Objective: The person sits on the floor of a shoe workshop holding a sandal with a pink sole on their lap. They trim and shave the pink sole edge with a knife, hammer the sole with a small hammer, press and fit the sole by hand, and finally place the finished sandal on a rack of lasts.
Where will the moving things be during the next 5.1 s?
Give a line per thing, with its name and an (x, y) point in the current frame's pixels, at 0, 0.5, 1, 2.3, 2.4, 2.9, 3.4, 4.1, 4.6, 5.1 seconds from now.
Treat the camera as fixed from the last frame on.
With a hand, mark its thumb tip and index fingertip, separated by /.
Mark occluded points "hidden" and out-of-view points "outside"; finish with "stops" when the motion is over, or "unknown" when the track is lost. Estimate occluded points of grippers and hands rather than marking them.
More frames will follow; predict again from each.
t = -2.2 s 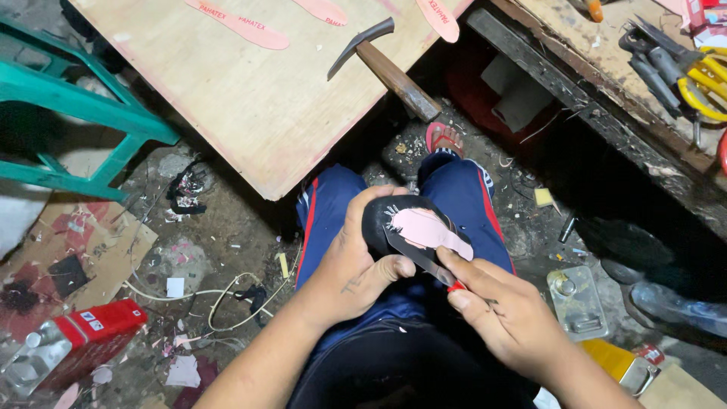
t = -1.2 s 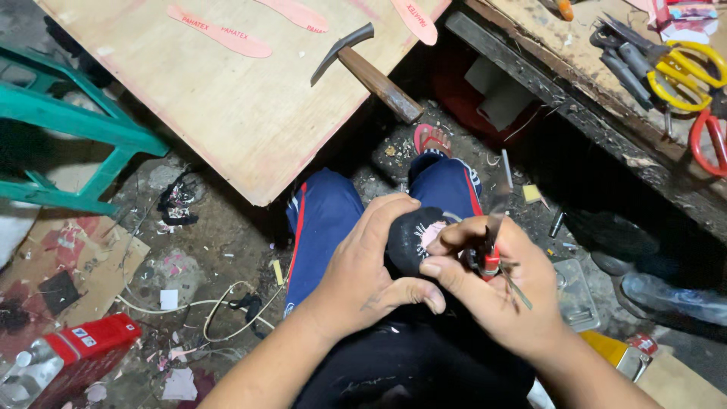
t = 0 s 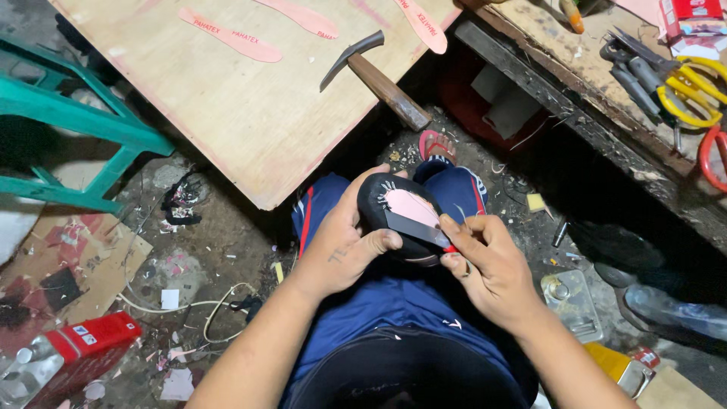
black sandal on last with pink sole: (402, 216) (399, 213) (414, 232) (384, 230) (383, 227) (378, 248) (365, 264) stops
red utility knife: (441, 241) (434, 234) (446, 212) (489, 240) (478, 245) (471, 269) (415, 282) (406, 282) (410, 289) (411, 299)
left hand: (397, 240)/(385, 171) (398, 237)/(384, 170) (420, 260)/(405, 185) (344, 186)/(349, 181) (343, 190)/(347, 181) (356, 202)/(364, 196) (344, 225)/(356, 222) stops
right hand: (448, 261)/(442, 226) (434, 251)/(430, 217) (446, 228)/(450, 182) (470, 251)/(470, 238) (461, 256)/(461, 244) (475, 271)/(463, 262) (419, 282)/(425, 295) (407, 287)/(422, 294) (410, 293)/(422, 302) (413, 303)/(426, 318)

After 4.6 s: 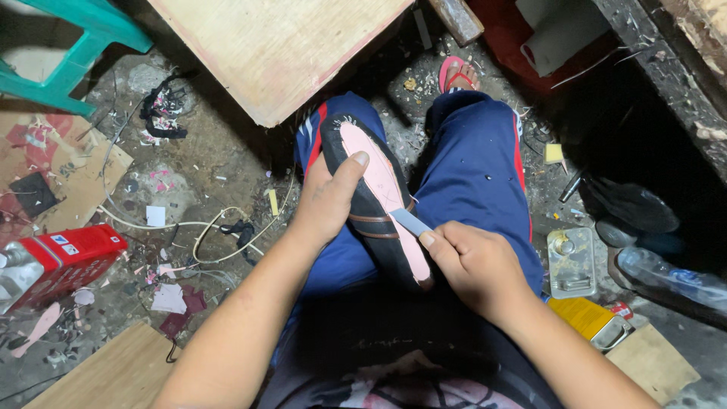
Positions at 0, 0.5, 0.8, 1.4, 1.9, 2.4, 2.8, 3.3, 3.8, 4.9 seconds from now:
black sandal on last with pink sole: (377, 202) (375, 203) (375, 201) (374, 204) (378, 203) (391, 198) (394, 201) (437, 203) (385, 206) (384, 206)
red utility knife: (425, 232) (425, 243) (427, 240) (432, 251) (485, 231) (464, 225) (462, 227) (565, 158) (420, 117) (455, 179)
left hand: (361, 158)/(369, 151) (357, 158)/(365, 149) (357, 157)/(365, 146) (354, 156)/(360, 144) (368, 161)/(363, 142) (412, 180)/(376, 149) (404, 183)/(373, 151) (325, 207)/(408, 160) (345, 110)/(376, 100) (347, 111)/(368, 120)
right hand: (426, 237)/(436, 247) (428, 247)/(437, 263) (430, 245)/(436, 262) (436, 260)/(440, 275) (465, 253)/(481, 226) (429, 246)/(450, 226) (440, 244)/(455, 229) (538, 151)/(534, 147) (404, 139)/(408, 114) (439, 198)/(437, 172)

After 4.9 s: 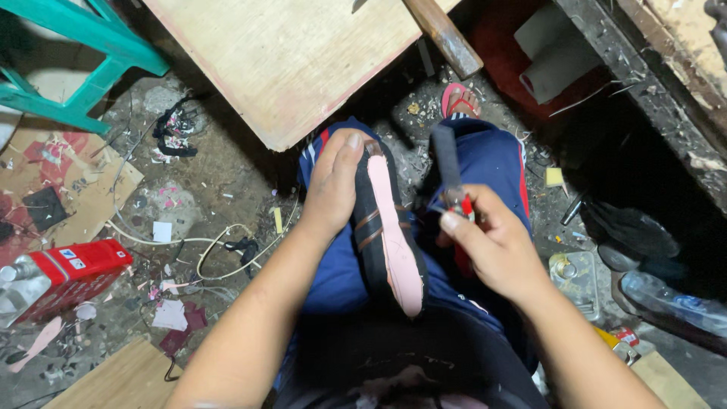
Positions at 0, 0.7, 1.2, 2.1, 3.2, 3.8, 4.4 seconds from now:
red utility knife: (457, 204) (425, 251) (422, 248) (426, 257) (431, 257) (428, 262) (431, 269)
right hand: (442, 222)/(440, 197) (426, 265)/(420, 225) (423, 268)/(419, 226) (428, 276)/(424, 236) (431, 274)/(430, 233) (429, 284)/(427, 239) (431, 293)/(429, 246)

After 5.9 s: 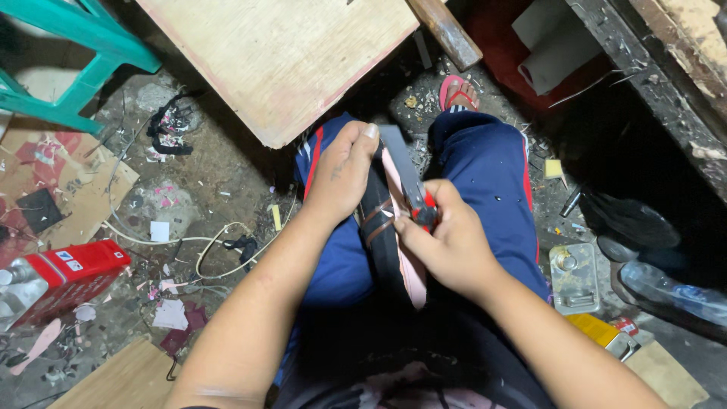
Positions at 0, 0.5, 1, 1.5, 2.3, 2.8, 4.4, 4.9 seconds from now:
black sandal on last with pink sole: (389, 222) (392, 221) (386, 225) (408, 186) (493, 167) (459, 110) hidden hidden
red utility knife: (423, 210) (410, 220) (569, 161) outside outside stops
left hand: (373, 129)/(379, 146) (371, 131)/(377, 148) (380, 163)/(373, 143) (349, 148)/(338, 135) (453, 158)/(495, 170) (527, 94)/(566, 78) unknown
right hand: (400, 223)/(414, 202) (390, 229)/(404, 207) (548, 190)/(553, 176) outside (468, 232)/(468, 187) (546, 189)/(524, 134) unknown

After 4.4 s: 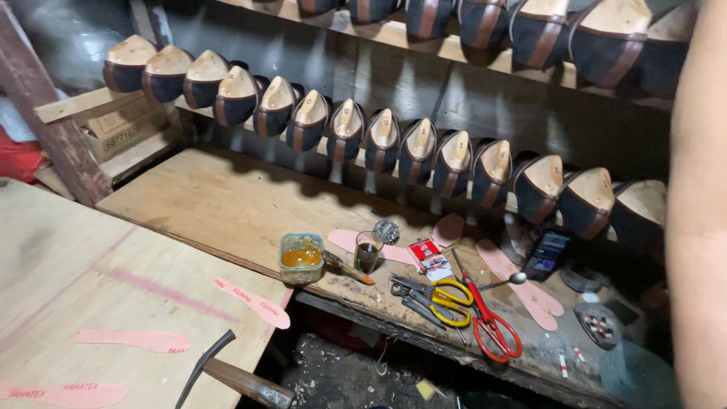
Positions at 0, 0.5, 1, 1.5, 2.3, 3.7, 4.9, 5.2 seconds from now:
pink sole strip: (253, 303) (253, 303) (253, 303) (253, 303) (253, 303) outside stops

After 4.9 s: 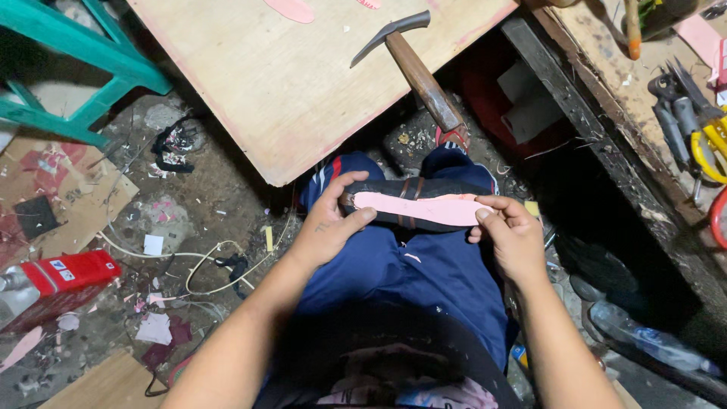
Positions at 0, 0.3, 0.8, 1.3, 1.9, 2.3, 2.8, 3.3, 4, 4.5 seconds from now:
black sandal on last with brown strap: (415, 203) (415, 204) (415, 204) (419, 205) (421, 208) (426, 208) (429, 208) (429, 208) (422, 209) (411, 206)
pink sole strip: (423, 209) (423, 209) (421, 209) (421, 207) (421, 213) (424, 217) (425, 219) (428, 218) (424, 220) (407, 207)
wooden-handled hammer: (413, 68) (413, 68) (413, 68) (413, 68) (413, 68) (413, 68) (413, 68) (413, 68) (413, 68) (439, 89)
left hand: (373, 214)/(367, 177) (372, 209)/(368, 178) (364, 195)/(367, 179) (367, 196)/(366, 176) (403, 218)/(393, 184) (404, 220)/(390, 190) (416, 228)/(402, 192) (423, 226)/(401, 198) (416, 225)/(399, 196) (387, 203)/(378, 179)
right hand: (482, 211)/(477, 201) (482, 212)/(478, 202) (484, 211)/(481, 200) (493, 211)/(492, 207) (488, 214)/(486, 215) (470, 225)/(498, 190) (448, 250)/(501, 191) (440, 233)/(502, 199) (476, 193)/(487, 159) (446, 159)/(446, 136)

